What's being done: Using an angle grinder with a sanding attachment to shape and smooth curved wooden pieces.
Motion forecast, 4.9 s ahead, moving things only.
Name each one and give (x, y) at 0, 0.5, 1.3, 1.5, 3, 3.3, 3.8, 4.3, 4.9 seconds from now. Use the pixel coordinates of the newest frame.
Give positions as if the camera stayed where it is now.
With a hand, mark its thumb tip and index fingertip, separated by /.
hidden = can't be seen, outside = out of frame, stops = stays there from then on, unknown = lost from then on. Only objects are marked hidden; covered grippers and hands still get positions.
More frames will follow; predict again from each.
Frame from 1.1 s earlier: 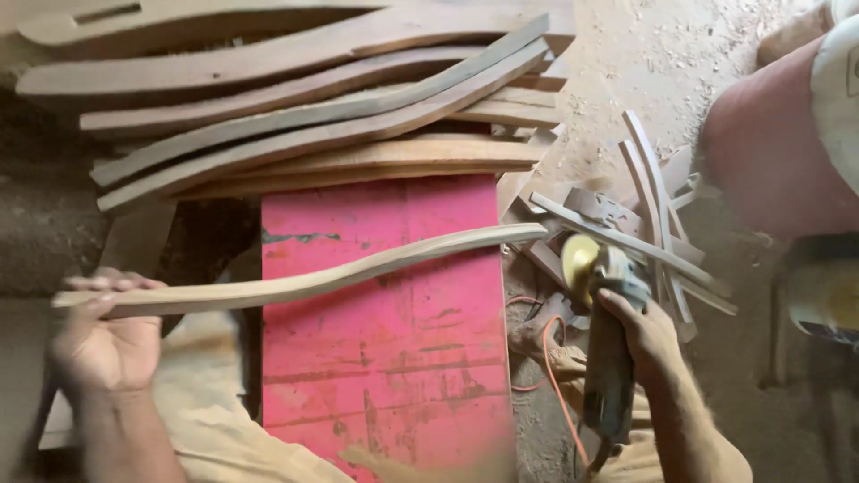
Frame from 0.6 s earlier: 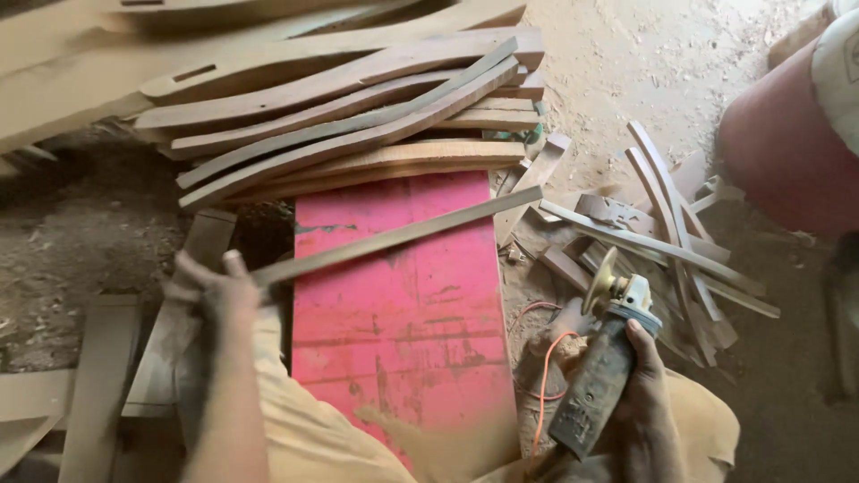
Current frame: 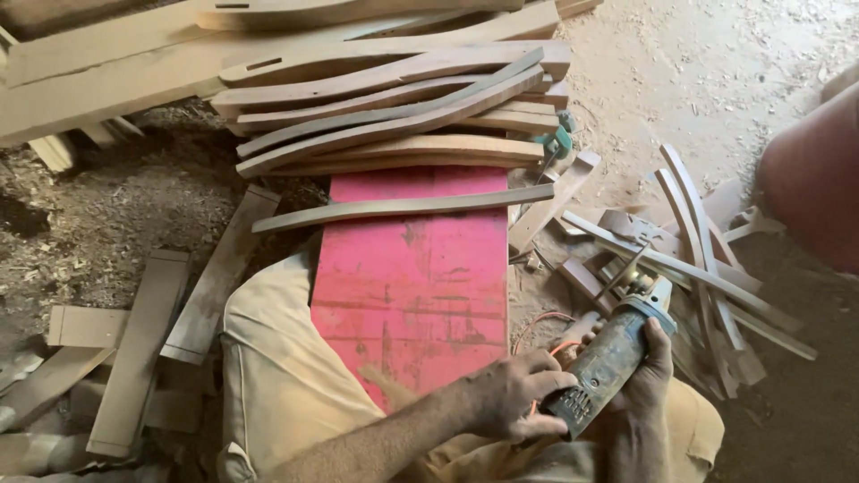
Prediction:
curved wooden slat: (403, 207) (403, 207) (381, 207) (366, 203) (317, 333) (319, 331) (280, 209) (272, 267) (246, 222)
angle grinder with sanding disc: (612, 349) (582, 343) (459, 274) (470, 279) (418, 269) stops
left hand: (558, 418)/(570, 380) (559, 413)/(559, 364) (374, 231)/(366, 203) (365, 227)/(357, 214) (328, 354)/(336, 318) (317, 331)/(340, 311) (378, 304)/(380, 270) (274, 232)/(292, 205) (292, 236)/(304, 202)
right hand: (654, 324)/(613, 317) (628, 322)/(567, 316) (446, 289)/(466, 290) (449, 291)/(491, 304) (354, 362)/(359, 318) (432, 371)/(453, 341) (427, 355)/(420, 344) (456, 399)/(462, 380) (432, 390)/(456, 366)

